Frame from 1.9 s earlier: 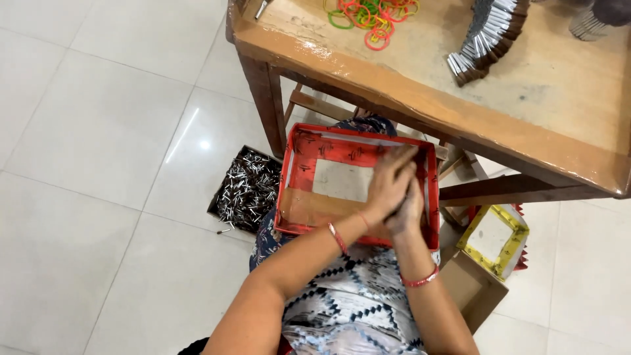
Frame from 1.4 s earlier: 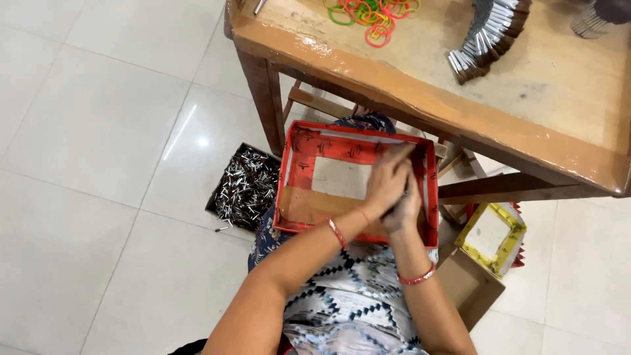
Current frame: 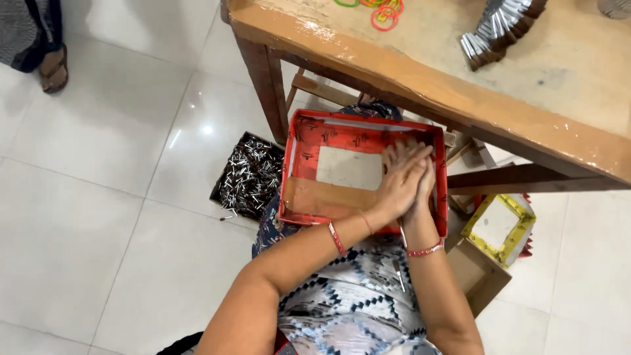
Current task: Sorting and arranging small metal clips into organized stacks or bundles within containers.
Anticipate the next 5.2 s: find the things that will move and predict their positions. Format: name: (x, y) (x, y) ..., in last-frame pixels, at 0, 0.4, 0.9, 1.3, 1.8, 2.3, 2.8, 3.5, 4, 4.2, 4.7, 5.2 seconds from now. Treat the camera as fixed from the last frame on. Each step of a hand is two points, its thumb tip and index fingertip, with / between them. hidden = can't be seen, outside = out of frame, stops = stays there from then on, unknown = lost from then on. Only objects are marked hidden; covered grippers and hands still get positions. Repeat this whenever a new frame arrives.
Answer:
left hand: (418, 157)/(423, 141) (410, 149)/(413, 129) (417, 145)/(421, 126) (422, 145)/(427, 123) (420, 141)/(427, 119) (419, 150)/(425, 130) (431, 161)/(436, 139) (417, 139)/(417, 117) (429, 164)/(430, 142) (426, 161)/(423, 135) (385, 141)/(391, 126) (363, 178)/(358, 169)
right hand: (418, 155)/(403, 137) (416, 155)/(397, 139) (420, 155)/(404, 139) (426, 141)/(413, 119) (419, 142)/(406, 124) (421, 152)/(405, 135) (431, 157)/(416, 135) (430, 161)/(414, 140) (429, 161)/(411, 136) (421, 162)/(404, 137) (407, 162)/(399, 144) (413, 163)/(405, 153)

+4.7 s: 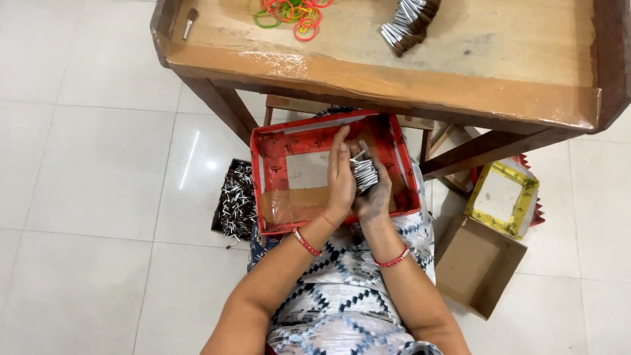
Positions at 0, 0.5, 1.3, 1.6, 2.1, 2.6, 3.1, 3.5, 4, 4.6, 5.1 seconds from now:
bundle of metal-ferruled brush heads: (364, 174) (369, 174) (370, 174) (369, 174) (366, 175) (363, 173) (363, 172) (364, 184) (364, 189) hidden hidden
left hand: (342, 146)/(347, 130) (334, 185)/(328, 177) (353, 165)/(349, 149) (346, 170)/(342, 159) (351, 166)/(351, 153) (349, 149)/(351, 139) (343, 140)/(353, 127) (374, 147)/(375, 127) (374, 137)/(376, 118) (376, 140)/(376, 119) (368, 138)/(370, 117)
right hand: (376, 159)/(364, 145) (383, 159)/(371, 151) (385, 158)/(371, 152) (384, 157)/(373, 155) (380, 157)/(367, 155) (380, 154)/(364, 152) (384, 155)/(360, 147) (378, 153)/(359, 141) (383, 142)/(363, 132) (380, 138)/(362, 124) (377, 142)/(363, 127)

